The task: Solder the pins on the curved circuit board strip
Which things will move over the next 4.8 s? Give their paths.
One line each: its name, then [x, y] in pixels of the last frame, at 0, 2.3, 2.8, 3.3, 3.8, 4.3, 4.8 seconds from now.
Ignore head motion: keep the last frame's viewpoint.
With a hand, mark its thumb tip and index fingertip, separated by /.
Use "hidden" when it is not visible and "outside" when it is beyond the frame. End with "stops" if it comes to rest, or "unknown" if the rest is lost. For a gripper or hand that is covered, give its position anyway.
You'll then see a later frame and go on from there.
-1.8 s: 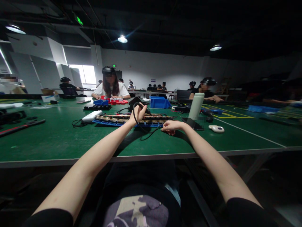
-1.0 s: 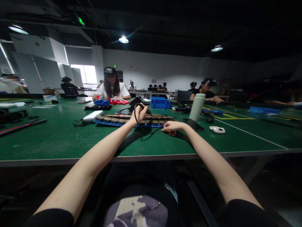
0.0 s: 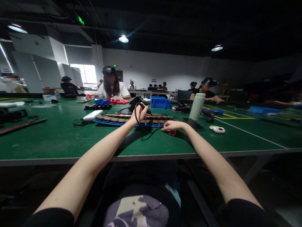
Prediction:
black soldering iron with cord: [144, 108] [145, 108] [146, 109] [149, 111] stops
left hand: [148, 106]/[146, 110] [149, 105]/[148, 108] [150, 107]/[149, 110] [152, 108]/[151, 111] [153, 109]/[152, 111] stops
right hand: [160, 131]/[166, 131] [163, 121]/[162, 115] [163, 120]/[162, 114] [167, 113]/[167, 113] [151, 135]/[159, 134] stops

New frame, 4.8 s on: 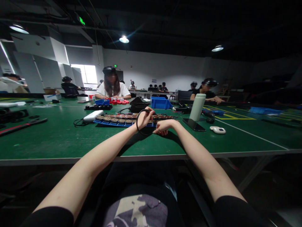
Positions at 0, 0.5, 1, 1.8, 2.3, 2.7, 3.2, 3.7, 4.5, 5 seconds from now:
black soldering iron with cord: [150, 113] [150, 113] [150, 113] [149, 112] [149, 113] [148, 112] [148, 112] [148, 113] [155, 113] [168, 105]
left hand: [154, 111]/[152, 113] [154, 111]/[153, 113] [154, 112]/[153, 113] [154, 111]/[153, 112] [152, 111]/[153, 112] [152, 109]/[152, 111] [152, 110]/[153, 112] [152, 110]/[153, 112] [160, 113]/[155, 111] [160, 126]/[152, 131]
right hand: [149, 136]/[159, 135] [150, 136]/[159, 135] [150, 135]/[160, 135] [150, 136]/[159, 135] [150, 136]/[160, 135] [150, 136]/[160, 134] [151, 136]/[160, 135] [151, 136]/[160, 135] [155, 116]/[154, 114] [163, 110]/[163, 111]

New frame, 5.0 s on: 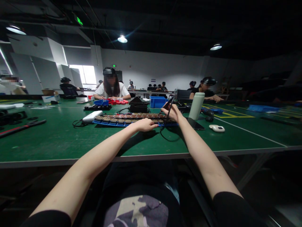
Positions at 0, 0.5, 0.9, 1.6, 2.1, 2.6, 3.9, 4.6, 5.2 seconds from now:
black soldering iron with cord: [167, 105] [169, 106] [169, 106] [170, 108] [172, 109] stops
left hand: [159, 126]/[151, 131] [159, 133]/[152, 135] stops
right hand: [162, 109]/[162, 110] [166, 106]/[166, 109] [166, 106]/[166, 110] [168, 106]/[169, 110] [170, 107]/[170, 109] [171, 108]/[171, 109] [176, 105]/[174, 110] stops

